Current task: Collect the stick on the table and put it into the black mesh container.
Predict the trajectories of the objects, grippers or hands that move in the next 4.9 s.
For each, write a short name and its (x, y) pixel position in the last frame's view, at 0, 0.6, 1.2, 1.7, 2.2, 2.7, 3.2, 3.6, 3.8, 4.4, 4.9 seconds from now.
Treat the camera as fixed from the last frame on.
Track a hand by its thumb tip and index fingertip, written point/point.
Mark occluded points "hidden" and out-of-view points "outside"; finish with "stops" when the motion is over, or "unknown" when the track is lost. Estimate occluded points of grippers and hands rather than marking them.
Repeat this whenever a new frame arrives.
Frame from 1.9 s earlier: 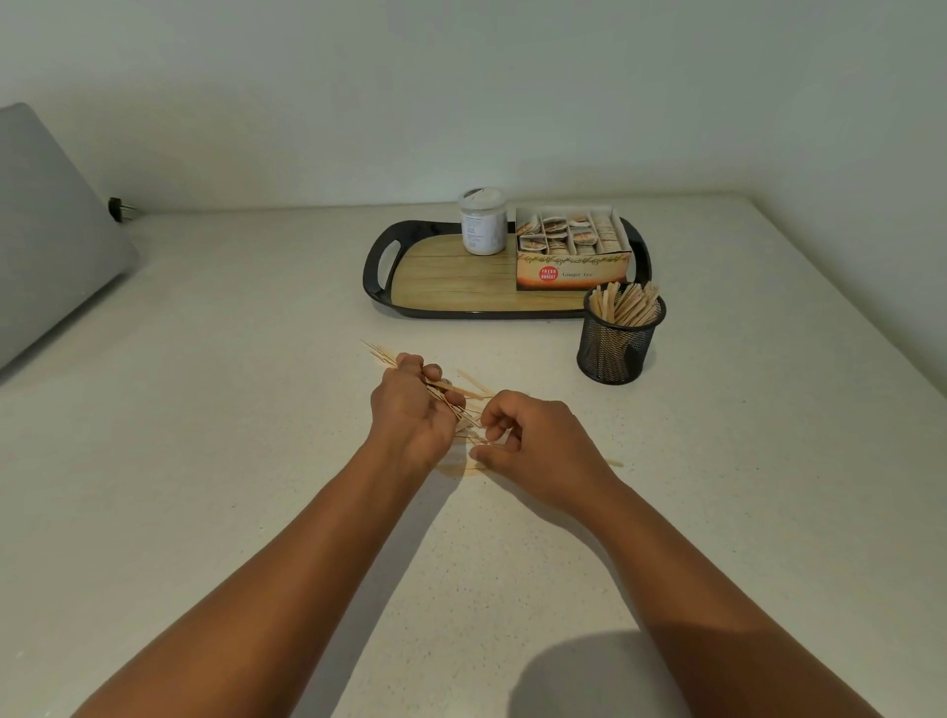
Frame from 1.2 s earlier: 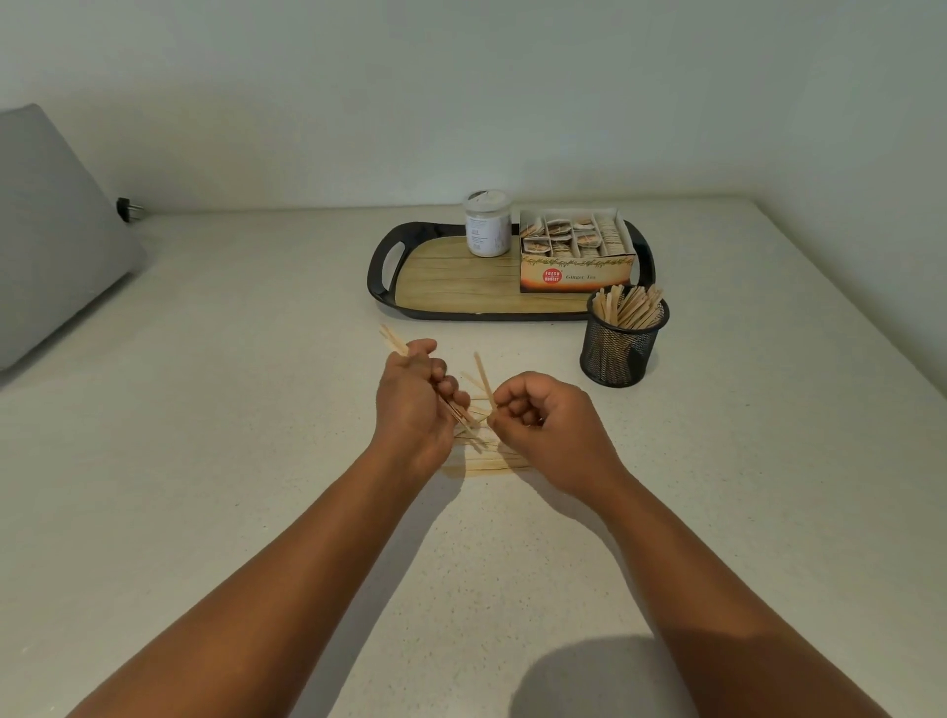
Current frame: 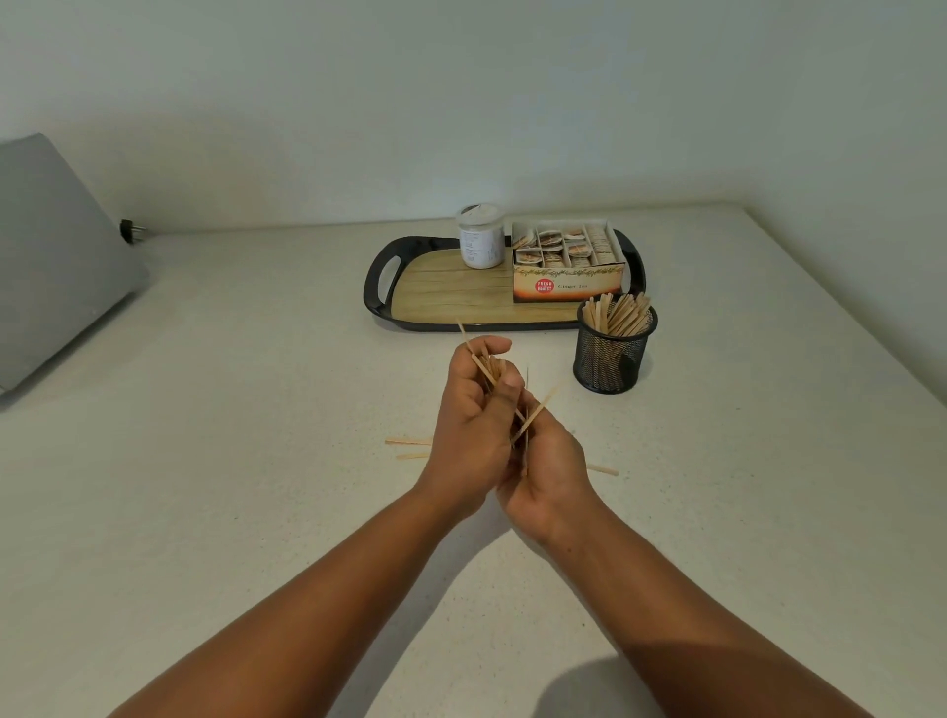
bundle of wooden sticks: (499, 388) (503, 400) (485, 405) (444, 394) (513, 417) (488, 422) (460, 410) (471, 416) (482, 420) (468, 422) (471, 397)
left hand: (508, 374)/(516, 347) (510, 387)/(520, 380) (484, 376)/(489, 349) (444, 367)/(456, 342) (519, 421)/(539, 425) (499, 395)/(524, 395) (439, 368)/(453, 362) (453, 379)/(468, 372) (476, 395)/(489, 377) (458, 390)/(485, 385) (468, 384)/(456, 348)
right hand: (515, 396)/(485, 383) (516, 402)/(485, 425) (505, 403)/(479, 419) (507, 416)/(502, 417) (574, 367)/(555, 358) (557, 369)/(543, 353) (488, 407)/(462, 430) (506, 409)/(475, 427) (509, 401)/(478, 424) (482, 406)/(460, 409) (492, 408)/(489, 398)

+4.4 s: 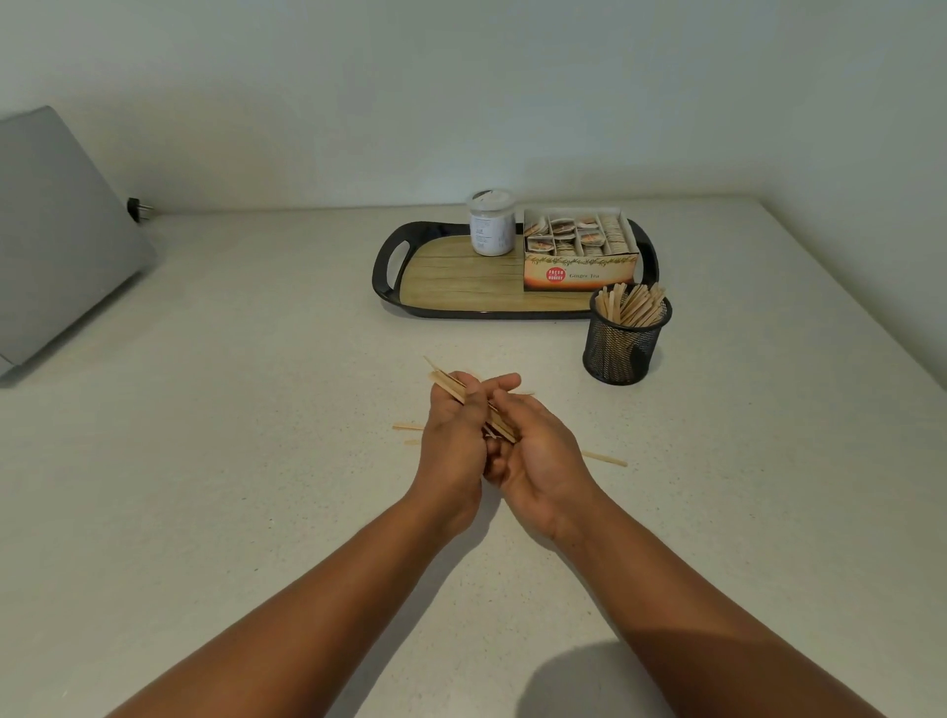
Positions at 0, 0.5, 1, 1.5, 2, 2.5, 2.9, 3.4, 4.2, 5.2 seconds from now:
bundle of wooden sticks: (478, 409) (482, 384) (483, 390) (489, 384) (485, 391) (489, 396) (491, 388) (490, 387) (511, 324) (635, 301)
left hand: (470, 376)/(496, 372) (479, 371)/(468, 334) (478, 379)/(458, 348) (426, 355)/(449, 354) (471, 373)/(454, 334) (475, 389)/(484, 377) (477, 390)/(489, 367) (474, 381)/(484, 370) (486, 305)/(508, 301) (625, 292)/(643, 281)
right hand: (492, 394)/(471, 396) (502, 396)/(501, 386) (492, 397)/(491, 390) (500, 398)/(500, 387) (495, 403)/(493, 394) (499, 405)/(494, 392) (505, 400)/(502, 391) (502, 403)/(499, 389) (488, 432)/(510, 389) (490, 430)/(511, 386)

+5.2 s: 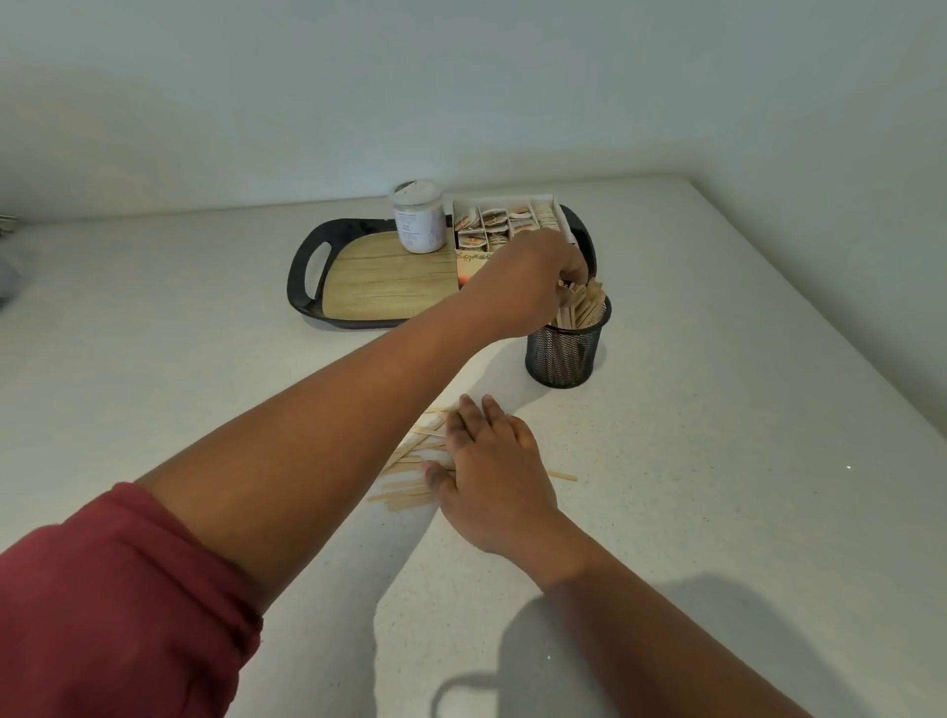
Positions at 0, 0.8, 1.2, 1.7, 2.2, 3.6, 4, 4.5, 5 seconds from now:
bundle of wooden sticks: (423, 449) (423, 449) (440, 456) (443, 455) (443, 454) (445, 459) (438, 450) (415, 381) (434, 389)
left hand: (560, 291)/(578, 278) (439, 392)/(444, 376) (431, 496)/(430, 420) (427, 458)/(436, 451) (445, 457)/(452, 440) (418, 453)/(431, 458) (403, 455)/(426, 444) (386, 404)/(415, 375) (429, 400)/(453, 369)
right hand: (428, 456)/(450, 401) (438, 454)/(445, 421) (463, 476)/(471, 447) (466, 453)/(455, 451) (467, 441)/(457, 446) (488, 454)/(474, 458) (488, 428)/(470, 421) (467, 404)/(463, 386) (439, 405)/(445, 389)

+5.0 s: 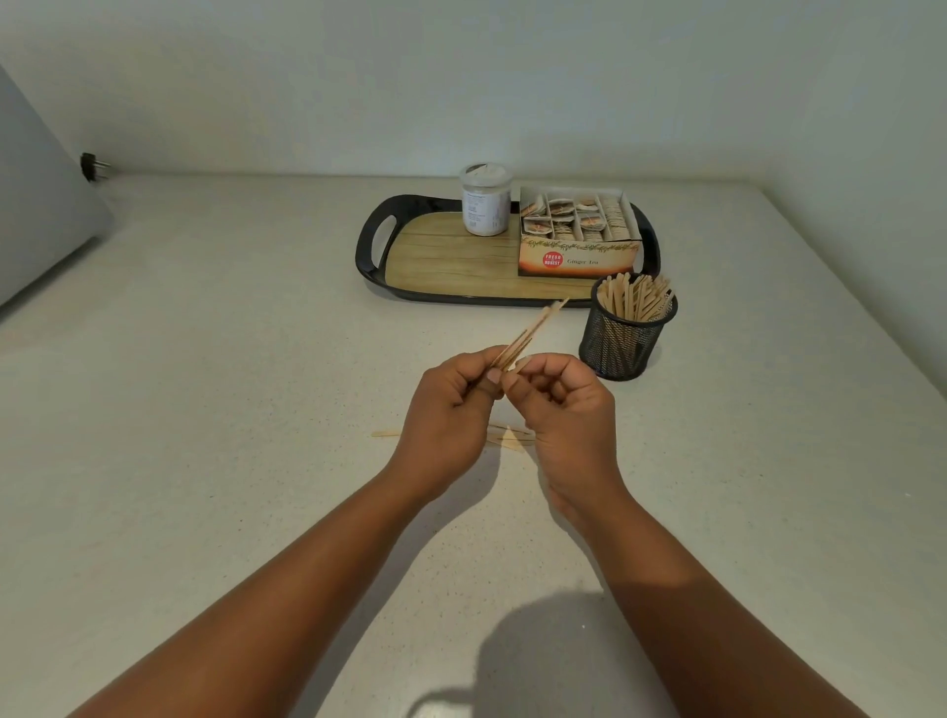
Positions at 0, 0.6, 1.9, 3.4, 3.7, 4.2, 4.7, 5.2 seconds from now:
bundle of wooden sticks: (506, 358) (467, 349) (476, 368) (458, 359) (467, 373) (458, 382) (480, 414) (473, 405)
left hand: (494, 371)/(521, 344) (467, 356)/(502, 345) (471, 379)/(501, 372) (451, 325)/(419, 262) (460, 338)/(461, 308) (451, 354)/(441, 337) (483, 401)/(469, 386) (453, 389)/(442, 370)
right hand: (504, 377)/(515, 360) (504, 381)/(507, 349) (493, 393)/(495, 373) (484, 403)/(472, 370) (485, 402)/(470, 378) (496, 404)/(468, 382) (492, 391)/(487, 399) (519, 385)/(501, 392)

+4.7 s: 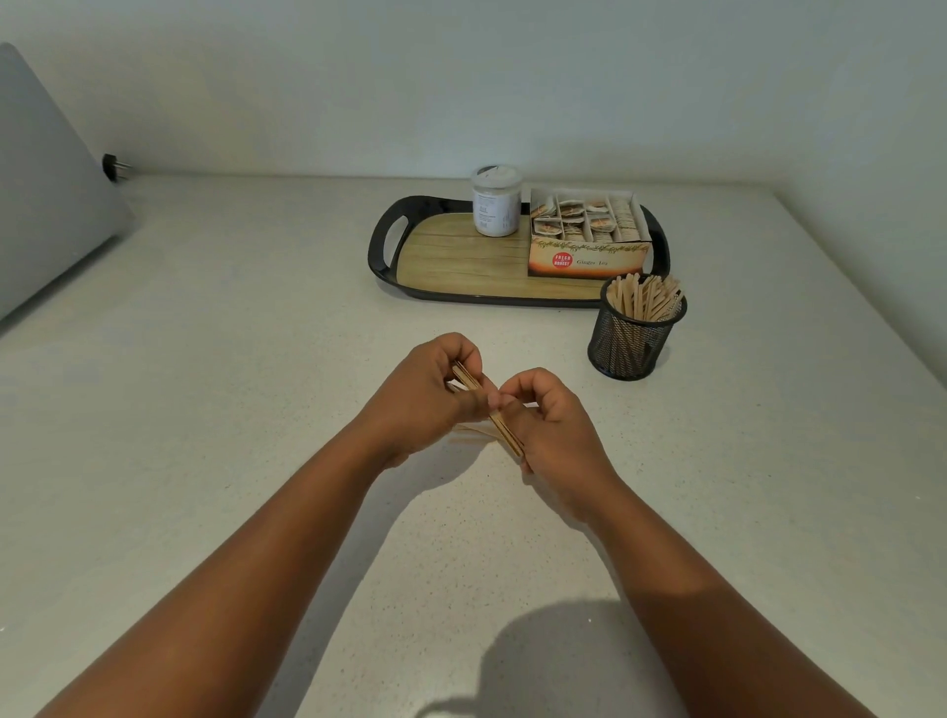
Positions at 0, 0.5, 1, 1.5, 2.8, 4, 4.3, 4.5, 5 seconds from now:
bundle of wooden sticks: (490, 410) (482, 401) (517, 419) (495, 387) (492, 380) (488, 382) (479, 339) (545, 296) (650, 294)
left hand: (492, 398)/(479, 383) (463, 385)/(453, 366) (512, 409)/(505, 399) (491, 380)/(488, 369) (465, 369)/(478, 359) (467, 373)/(478, 366) (461, 328)/(478, 324) (518, 283)/(543, 278) (629, 288)/(648, 296)
right hand: (501, 388)/(496, 395) (528, 383)/(510, 389) (550, 366)/(521, 383) (520, 373)/(503, 371) (515, 390)/(513, 379) (505, 392)/(506, 379) (502, 418)/(511, 372) (484, 429)/(500, 381) (485, 428)/(502, 384)

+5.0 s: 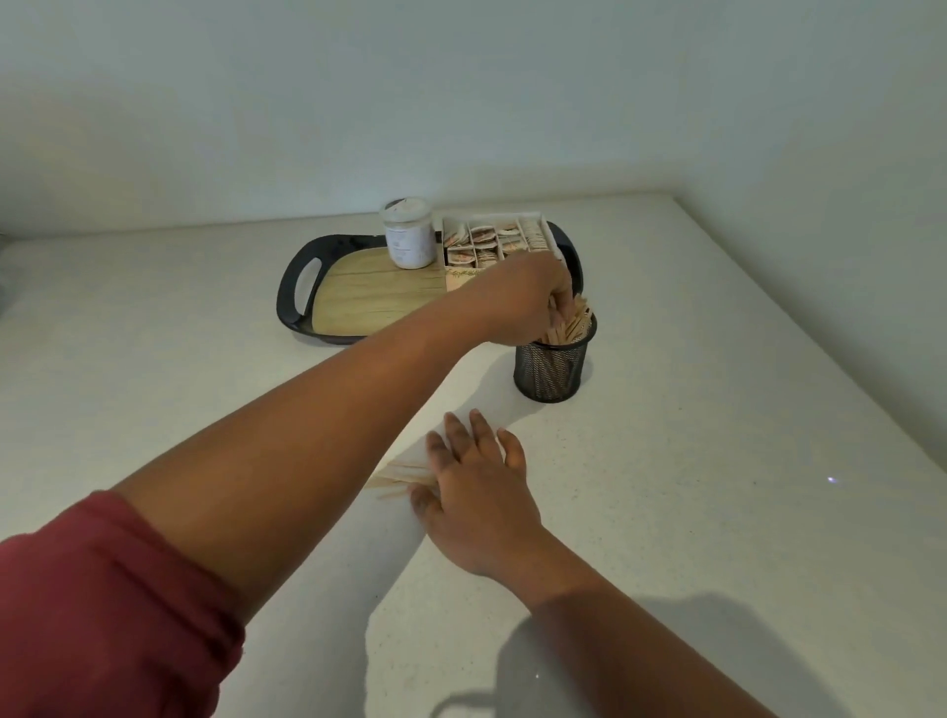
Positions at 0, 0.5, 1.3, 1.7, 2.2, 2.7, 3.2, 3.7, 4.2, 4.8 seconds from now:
small bundle of wooden sticks: (402, 478) (402, 478) (421, 483) (423, 485) (427, 480) (424, 480) (442, 427) (426, 422) (406, 413) (431, 429)
left hand: (539, 313)/(558, 319) (545, 303)/(551, 279) (398, 489)/(406, 476) (397, 482)/(405, 487) (401, 479)/(411, 481) (403, 484)/(413, 474) (372, 446)/(387, 435) (422, 445)/(431, 427) (406, 422)/(412, 418) (429, 436)/(442, 442)
right hand: (413, 478)/(430, 426) (415, 478)/(430, 431) (432, 474)/(432, 479) (444, 483)/(432, 489) (438, 476)/(434, 484) (444, 482)/(440, 480) (462, 432)/(463, 441) (433, 433)/(433, 445) (420, 448)/(408, 428) (433, 459)/(433, 465)

